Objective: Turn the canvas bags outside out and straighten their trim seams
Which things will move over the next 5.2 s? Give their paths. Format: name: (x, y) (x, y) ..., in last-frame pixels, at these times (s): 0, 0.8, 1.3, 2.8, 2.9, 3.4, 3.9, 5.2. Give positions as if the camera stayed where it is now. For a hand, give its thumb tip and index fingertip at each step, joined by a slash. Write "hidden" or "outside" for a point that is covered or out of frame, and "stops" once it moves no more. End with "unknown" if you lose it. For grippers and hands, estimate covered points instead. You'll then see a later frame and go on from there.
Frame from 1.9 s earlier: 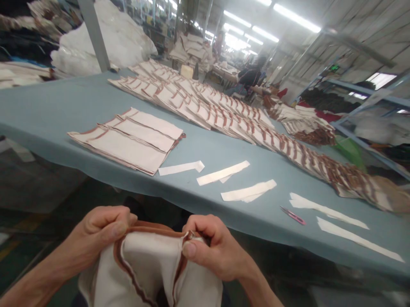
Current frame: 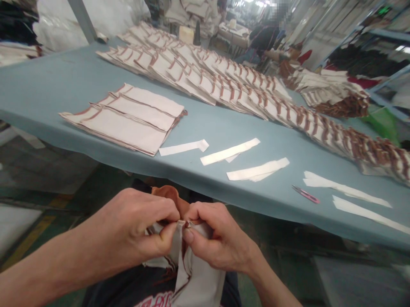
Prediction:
cream canvas bag with brown trim: (183, 260) (178, 263) (179, 261) (190, 252) (191, 251) (187, 247) (190, 242) (190, 268)
left hand: (169, 218)/(165, 237) (167, 218)/(165, 235) (167, 225)/(166, 236) (170, 211)/(161, 228) (169, 211)/(161, 227) (168, 208)/(165, 224) (161, 217)/(179, 224) (174, 230)/(165, 257)
right hand: (182, 234)/(194, 238) (177, 226)/(192, 233) (180, 224)/(187, 233) (191, 215)/(188, 219) (189, 217)/(188, 218) (182, 216)/(193, 219) (174, 228)/(190, 224) (185, 241)/(195, 248)

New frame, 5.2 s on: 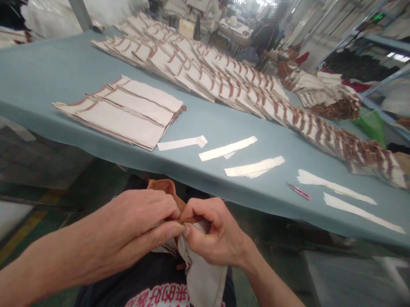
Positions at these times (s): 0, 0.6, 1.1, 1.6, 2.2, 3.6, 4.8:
cream canvas bag with brown trim: (189, 256) (197, 234) (197, 239) (172, 224) (186, 225) (179, 237) (177, 239)
left hand: (174, 220)/(164, 246) (176, 207)/(160, 228) unknown
right hand: (184, 231)/(194, 238) (206, 206)/(216, 218) (203, 203)/(201, 213) (189, 215)/(200, 222) (187, 194)/(198, 198) (180, 210)/(188, 212) (179, 206)/(193, 212)

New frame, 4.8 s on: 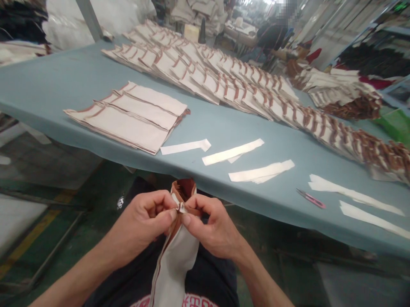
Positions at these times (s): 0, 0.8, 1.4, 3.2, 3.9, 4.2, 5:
cream canvas bag with brown trim: (176, 252) (171, 259) (170, 266) (179, 257) (179, 240) (181, 243) (183, 253)
left hand: (179, 211)/(171, 223) (178, 216)/(170, 227) (172, 218)/(167, 237) (185, 217)/(189, 229) (178, 192)/(176, 208) (175, 201)/(172, 217) (183, 213)/(177, 229)
right hand: (179, 215)/(194, 222) (183, 222)/(195, 230) (184, 218)/(186, 234) (192, 226)/(197, 241) (187, 192)/(196, 209) (175, 201)/(197, 215) (188, 224)/(200, 230)

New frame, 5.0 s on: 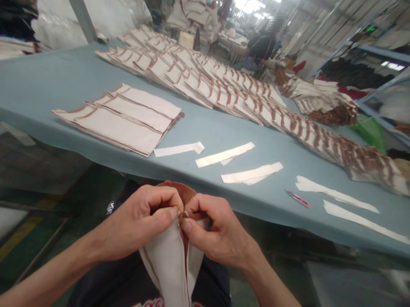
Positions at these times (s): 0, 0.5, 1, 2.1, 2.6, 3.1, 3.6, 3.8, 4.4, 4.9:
cream canvas bag with brown trim: (174, 252) (181, 256) (184, 250) (172, 255) (172, 261) (173, 262) (170, 257) (168, 257) (172, 256) (168, 265)
left hand: (175, 212)/(169, 229) (187, 226)/(172, 237) (185, 216)/(176, 232) (181, 213)/(156, 234) (183, 206)/(167, 221) (176, 206)/(165, 228) (172, 222)/(156, 240) (168, 222)/(157, 242) (174, 222)/(160, 246) (162, 233)/(147, 252)
right hand: (180, 223)/(191, 229) (181, 227)/(193, 232) (189, 223)/(192, 225) (173, 231)/(195, 234) (170, 228)/(179, 228) (167, 234)/(184, 230) (174, 228)/(176, 234) (173, 224)/(171, 235) (180, 218)/(179, 234) (181, 240)/(183, 245)

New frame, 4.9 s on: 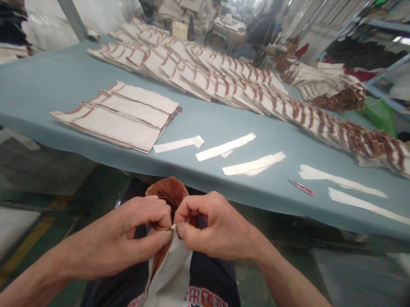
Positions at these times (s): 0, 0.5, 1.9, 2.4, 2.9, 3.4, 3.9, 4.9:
cream canvas bag with brown trim: (170, 254) (167, 248) (159, 247) (158, 247) (158, 253) (155, 258) (165, 252) (170, 244)
left hand: (163, 225)/(150, 242) (159, 213)/(151, 226) (148, 213)/(155, 224) (134, 218)/(144, 237) (142, 223)/(145, 244) (143, 226)/(147, 242) (146, 225)/(153, 245) (166, 219)/(154, 244)
right hand: (182, 230)/(184, 235) (173, 211)/(175, 222) (161, 218)/(171, 228) (160, 225)/(167, 238) (160, 231)/(177, 238) (157, 237)/(171, 243) (163, 234)/(173, 238) (185, 237)/(186, 242)

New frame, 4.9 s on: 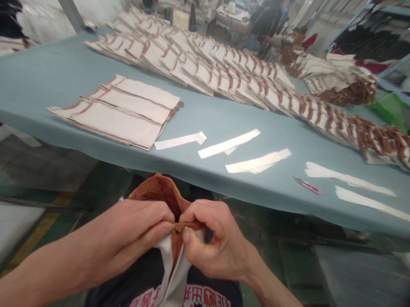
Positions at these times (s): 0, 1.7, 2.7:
cream canvas bag with brown trim: (173, 247) (172, 257) (182, 242)
left hand: (168, 221)/(156, 246) (183, 228)/(155, 240) (182, 219)/(156, 241)
right hand: (188, 239)/(189, 246) (180, 219)/(186, 229) (193, 217)/(197, 229)

